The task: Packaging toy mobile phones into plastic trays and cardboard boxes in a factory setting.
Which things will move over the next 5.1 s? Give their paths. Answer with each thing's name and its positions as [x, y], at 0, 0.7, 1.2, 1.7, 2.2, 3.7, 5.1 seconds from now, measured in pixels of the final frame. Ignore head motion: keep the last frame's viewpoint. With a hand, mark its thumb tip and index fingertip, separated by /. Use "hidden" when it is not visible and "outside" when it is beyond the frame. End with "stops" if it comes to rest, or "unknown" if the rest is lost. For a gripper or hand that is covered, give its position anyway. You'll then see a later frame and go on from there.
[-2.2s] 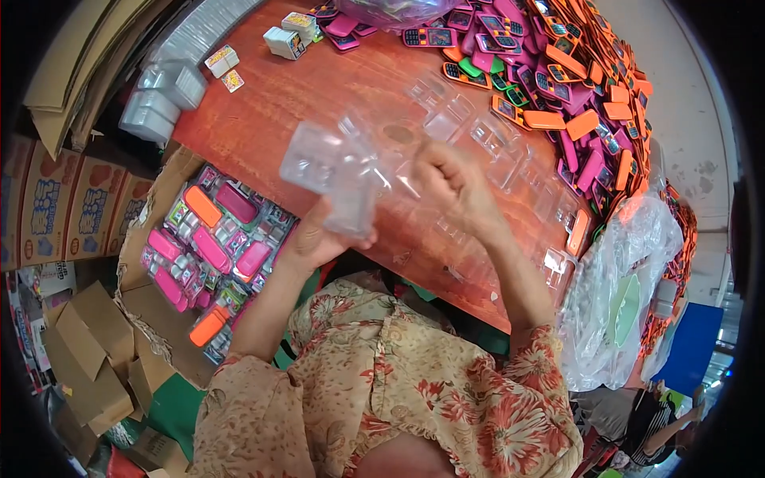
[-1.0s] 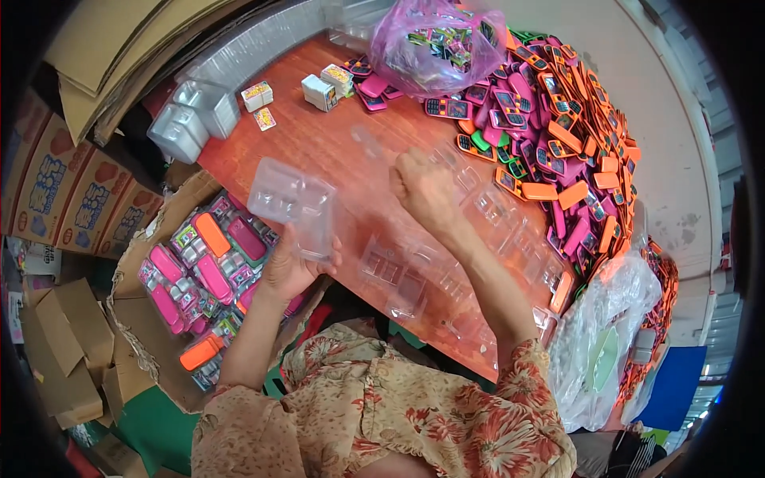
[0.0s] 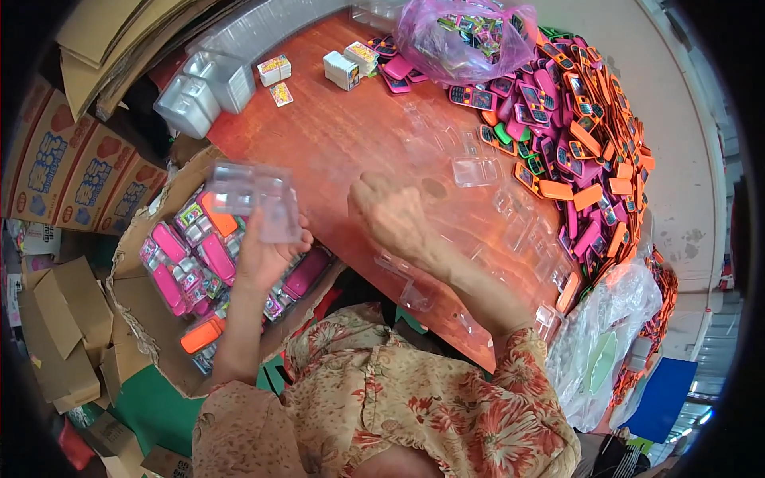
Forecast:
stack of clear plastic trays: [256, 198] [270, 174] [253, 160] [298, 135] [254, 165] [206, 225] [202, 61]
clear plastic tray: [341, 173] [357, 187] [349, 195] [361, 196] stops
clear plastic tray: hidden hidden hidden hidden [350, 93] [355, 122] [355, 122]
clear plastic tray: hidden hidden hidden hidden hidden [300, 173] [298, 144]
left hand: [257, 208]/[296, 203] [280, 204]/[315, 194] [256, 180]/[298, 171] [295, 164]/[339, 153] [271, 196]/[294, 168] [224, 250]/[240, 225] [179, 60]/[158, 60]
right hand: [359, 204]/[365, 200] [418, 135]/[417, 121] [371, 204]/[367, 190] [324, 201]/[328, 198] [371, 139]/[375, 141] [296, 202]/[306, 197] [459, 195]/[461, 187]

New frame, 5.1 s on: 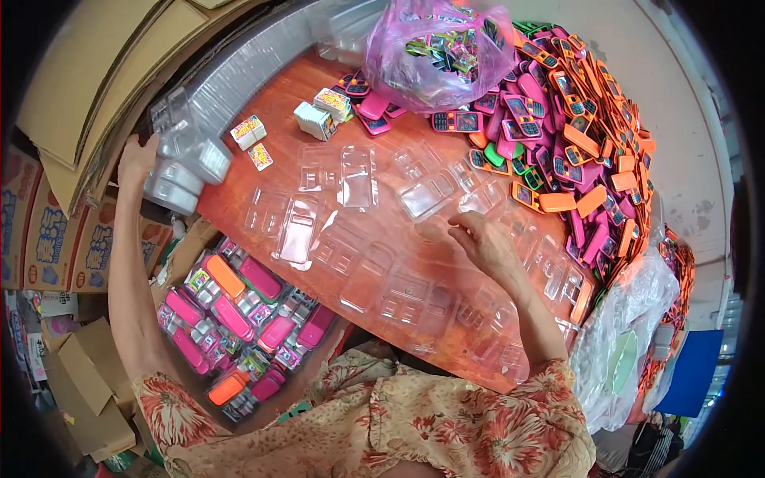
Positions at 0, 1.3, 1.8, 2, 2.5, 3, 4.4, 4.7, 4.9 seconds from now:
stack of clear plastic trays: [179, 129] [188, 145] stops
pink toy phone: [374, 104] hidden [416, 119] [405, 133] [352, 212] [401, 156] [350, 184] stops
pink toy phone: hidden hidden [396, 113] [381, 127] [334, 230] [300, 240] [305, 238] [300, 202] [291, 229]
left hand: [155, 134]/[136, 135] [287, 225]/[279, 196] [307, 224]/[296, 195] [356, 191]/[344, 172] [368, 248]/[352, 196] [324, 241]/[315, 219] [317, 243]/[312, 209] [256, 210]/[234, 187] [280, 226]/[262, 202]
right hand: [455, 232]/[457, 222] [385, 119]/[384, 96] [427, 126]/[427, 104] [420, 145]/[414, 126] [365, 229]/[358, 206] [424, 178]/[414, 155] [327, 206]/[318, 186] [327, 179]/[320, 163] [312, 206]/[305, 190]

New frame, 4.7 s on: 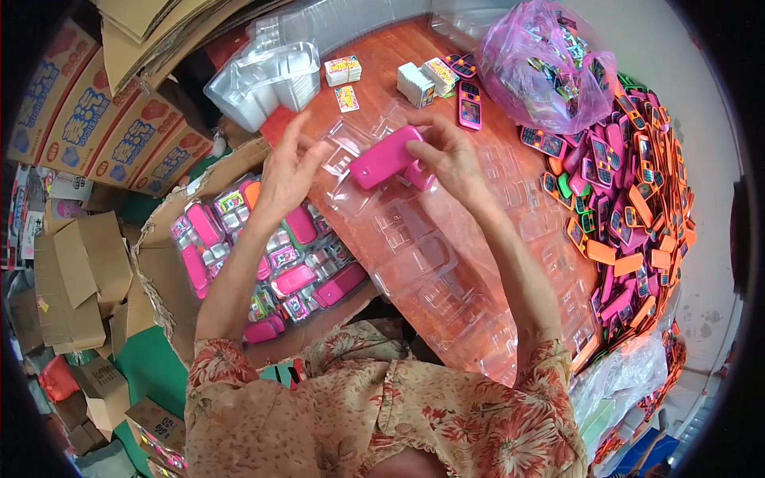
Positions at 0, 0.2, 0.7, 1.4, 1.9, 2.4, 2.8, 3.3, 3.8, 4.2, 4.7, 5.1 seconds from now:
pink toy phone: [386, 157] [363, 180] [365, 186] stops
pink toy phone: [469, 104] [469, 104] [470, 97] [506, 200] [511, 208] stops
pink toy phone: [543, 141] [543, 141] [543, 141] [543, 141] [543, 141] [540, 142] [507, 211] [442, 253] [428, 265] [435, 262] stops
left hand: [327, 148]/[309, 118] [344, 173]/[332, 143] [391, 216]/[388, 181] [408, 264]/[410, 233] [403, 262]/[404, 232] [431, 249]/[436, 219] [384, 284]/[384, 254] [392, 284]/[391, 249] [384, 276]/[393, 249] [492, 244]/[507, 221] [496, 244]/[506, 224] [499, 257]/[502, 241]
right hand: [412, 144]/[409, 127] [384, 164]/[383, 147] [454, 110]/[474, 101] [513, 193]/[507, 188] [557, 181]/[555, 173] [541, 146]/[541, 139] [499, 216]/[509, 178] [435, 249]/[449, 230] [427, 260]/[439, 237] [559, 212]/[556, 203] [560, 202]/[561, 192] [563, 203]/[564, 193]

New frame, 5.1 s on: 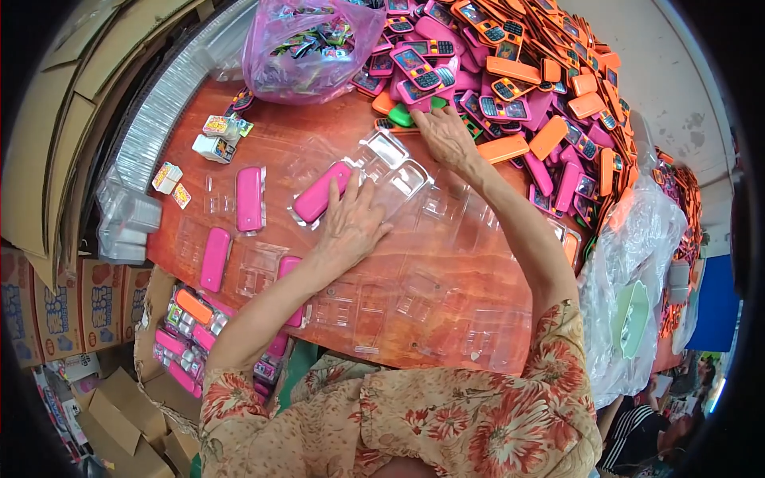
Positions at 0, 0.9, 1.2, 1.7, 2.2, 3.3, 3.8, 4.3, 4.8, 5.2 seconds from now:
orange toy phone: [396, 124] [408, 192] [401, 194] [400, 185] stops
pink toy phone: [427, 86] [427, 86] [427, 86] [430, 142] [413, 260] [370, 317] stops
pink toy phone: [415, 67] [415, 67] [415, 67] [415, 67] [415, 67] [415, 67] [432, 104] [449, 146] [470, 227] [474, 223]
left hand: [389, 230]/[381, 213] [392, 218]/[386, 203] [383, 214]/[382, 201] [394, 221]/[400, 195] [365, 349]/[353, 321] [378, 342]/[362, 307] [374, 348]/[367, 315] [372, 340]/[366, 310] [448, 233]/[445, 206] [443, 245]/[442, 214]
right hand: [430, 131]/[424, 121] [426, 196]/[432, 185] [413, 209]/[422, 190] [430, 133]/[441, 108] [434, 209]/[428, 212] [376, 275]/[374, 261] [340, 121]/[346, 111] [457, 128]/[454, 134] [449, 187]/[461, 182] [478, 155]/[471, 143]

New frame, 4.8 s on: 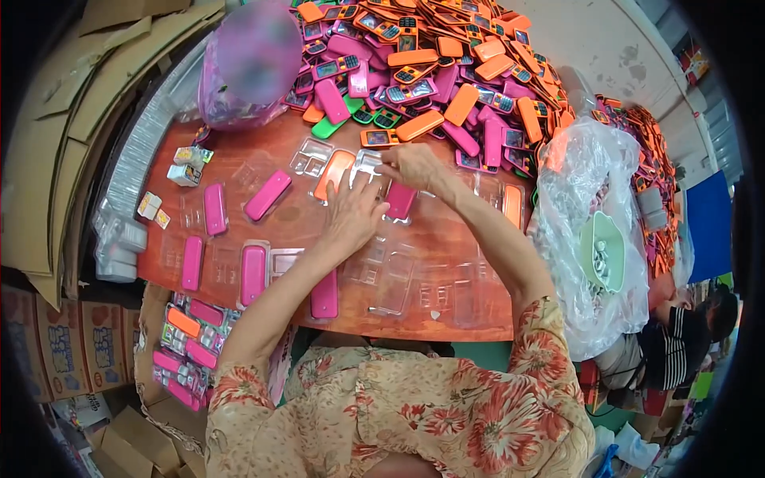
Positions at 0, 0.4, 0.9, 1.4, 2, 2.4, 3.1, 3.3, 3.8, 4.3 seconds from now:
orange toy phone: [420, 124] [432, 120] [458, 172] [461, 192] [482, 205] [466, 230] [460, 211] [455, 206] stops
orange toy phone: [380, 137] [380, 137] [380, 137] [380, 137] [380, 137] [380, 137] [380, 137] [380, 137] [369, 137] [511, 179]
left hand: [386, 209]/[378, 186] [388, 223]/[380, 196] [389, 220]/[385, 191] [393, 218]/[389, 191] [427, 211]/[436, 200] [430, 213]/[437, 206] [429, 215]/[430, 209] [429, 215]/[427, 210] [424, 219]/[429, 208] [453, 240]/[463, 215]
right hand: [383, 172]/[395, 166] [407, 141]/[399, 132] [461, 190]/[443, 174] [457, 201]/[458, 182] [491, 186]/[487, 188] [462, 177]/[468, 182] [461, 194]/[473, 182] [457, 201]/[473, 192] [384, 141]/[380, 137] [521, 175]/[518, 161]

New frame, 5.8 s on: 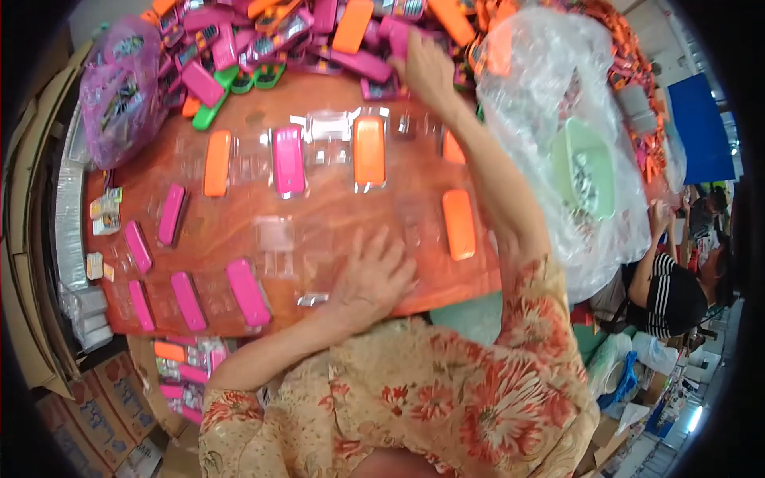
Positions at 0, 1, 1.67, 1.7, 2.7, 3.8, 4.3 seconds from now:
clear plastic tray: [293, 253] [280, 246] [285, 233] [284, 234] [274, 250] [257, 250] [260, 249]
pink toy phone: [403, 43] [383, 253] [389, 255] stops
orange toy phone: hidden hidden hidden hidden [351, 238] [311, 245] [322, 233]
left hand: [412, 291]/[409, 263] [353, 280]/[345, 242] [343, 288]/[336, 258] [343, 288]/[336, 259] [304, 292]/[294, 265] [290, 310]/[270, 287] [268, 309]/[241, 285]
right hand: [397, 63]/[417, 43] [392, 256]/[398, 222] [469, 51]/[490, 43] [462, 54]/[482, 43] [368, 213]/[348, 189] [313, 279]/[292, 253] [333, 265]/[308, 251]

